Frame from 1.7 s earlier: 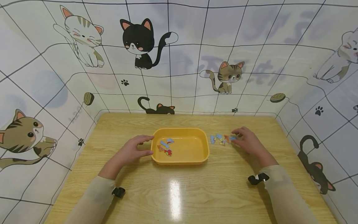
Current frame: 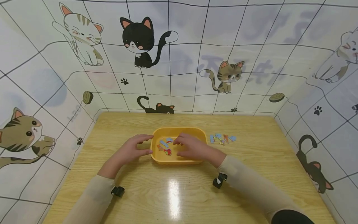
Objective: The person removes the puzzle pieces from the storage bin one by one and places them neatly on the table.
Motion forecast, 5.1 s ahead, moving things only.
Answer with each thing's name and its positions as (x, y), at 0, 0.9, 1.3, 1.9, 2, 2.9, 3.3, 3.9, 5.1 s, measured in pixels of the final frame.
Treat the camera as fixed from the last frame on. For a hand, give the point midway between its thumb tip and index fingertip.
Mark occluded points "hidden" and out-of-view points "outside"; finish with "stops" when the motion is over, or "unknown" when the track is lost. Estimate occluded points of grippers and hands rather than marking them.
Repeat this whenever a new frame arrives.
red puzzle piece: (168, 151) (167, 151) (168, 152) (170, 150) (171, 148) (192, 141) (202, 137) (222, 133) (240, 135)
right hand: (178, 150) (170, 153) (170, 154) (173, 151) (173, 150) (193, 143) (203, 138) (223, 134) (241, 136)

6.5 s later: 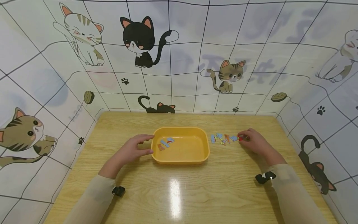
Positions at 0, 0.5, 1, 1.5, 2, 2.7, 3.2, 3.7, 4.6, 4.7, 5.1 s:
blue puzzle piece with red and white stripe: (171, 140) (171, 140) (171, 140) (171, 140) (171, 140) (170, 140) (172, 142) (174, 144) (177, 144) (179, 143) (188, 138)
right hand: (241, 139) (240, 135) (220, 132) (197, 138) (182, 141) (172, 142) (173, 144) (173, 146) (178, 145) (179, 144) (188, 139)

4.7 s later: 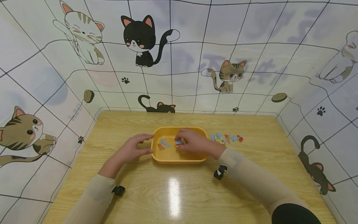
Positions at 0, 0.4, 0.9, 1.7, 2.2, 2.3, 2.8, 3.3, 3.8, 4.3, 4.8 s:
blue puzzle piece with red and white stripe: (180, 143) (188, 138) (201, 133) (223, 131) (239, 133) (241, 133) (248, 137) (248, 139) stops
right hand: (180, 144) (188, 139) (201, 135) (224, 132) (239, 133) (241, 134) (248, 136) (248, 139) (247, 139) stops

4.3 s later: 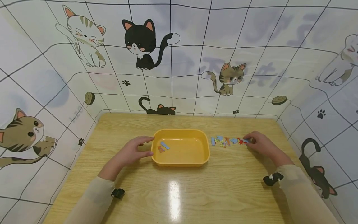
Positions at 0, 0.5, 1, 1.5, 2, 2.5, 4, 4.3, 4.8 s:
long light blue puzzle piece: (165, 146) (165, 146) (165, 146) (165, 146) (165, 146) (165, 146) (168, 146) (170, 145) (177, 140)
right hand: (247, 142) (245, 140) (234, 136) (212, 136) (189, 141) (173, 145) (170, 147) (172, 146) (179, 142)

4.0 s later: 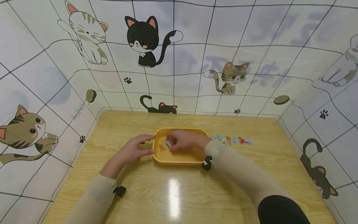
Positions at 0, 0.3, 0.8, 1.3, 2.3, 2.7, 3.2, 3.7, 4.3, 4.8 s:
long light blue puzzle piece: (169, 144) (171, 144) (179, 139) (195, 135) (229, 133) (242, 134) (253, 139) stops
right hand: (171, 146) (173, 145) (181, 141) (197, 137) (231, 134) (243, 134) (255, 139) stops

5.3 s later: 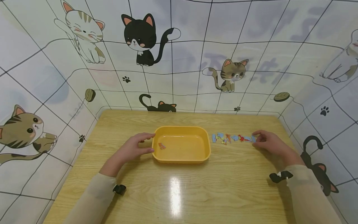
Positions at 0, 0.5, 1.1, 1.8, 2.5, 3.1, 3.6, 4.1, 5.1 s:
orange-brown puzzle piece: (162, 146) (162, 146) (162, 146) (162, 146) (162, 146) (162, 145) (162, 146) (162, 146) (180, 140)
right hand: (254, 139) (249, 133) (219, 130) (182, 140) (166, 143) (164, 146) (164, 146) (164, 147) (179, 141)

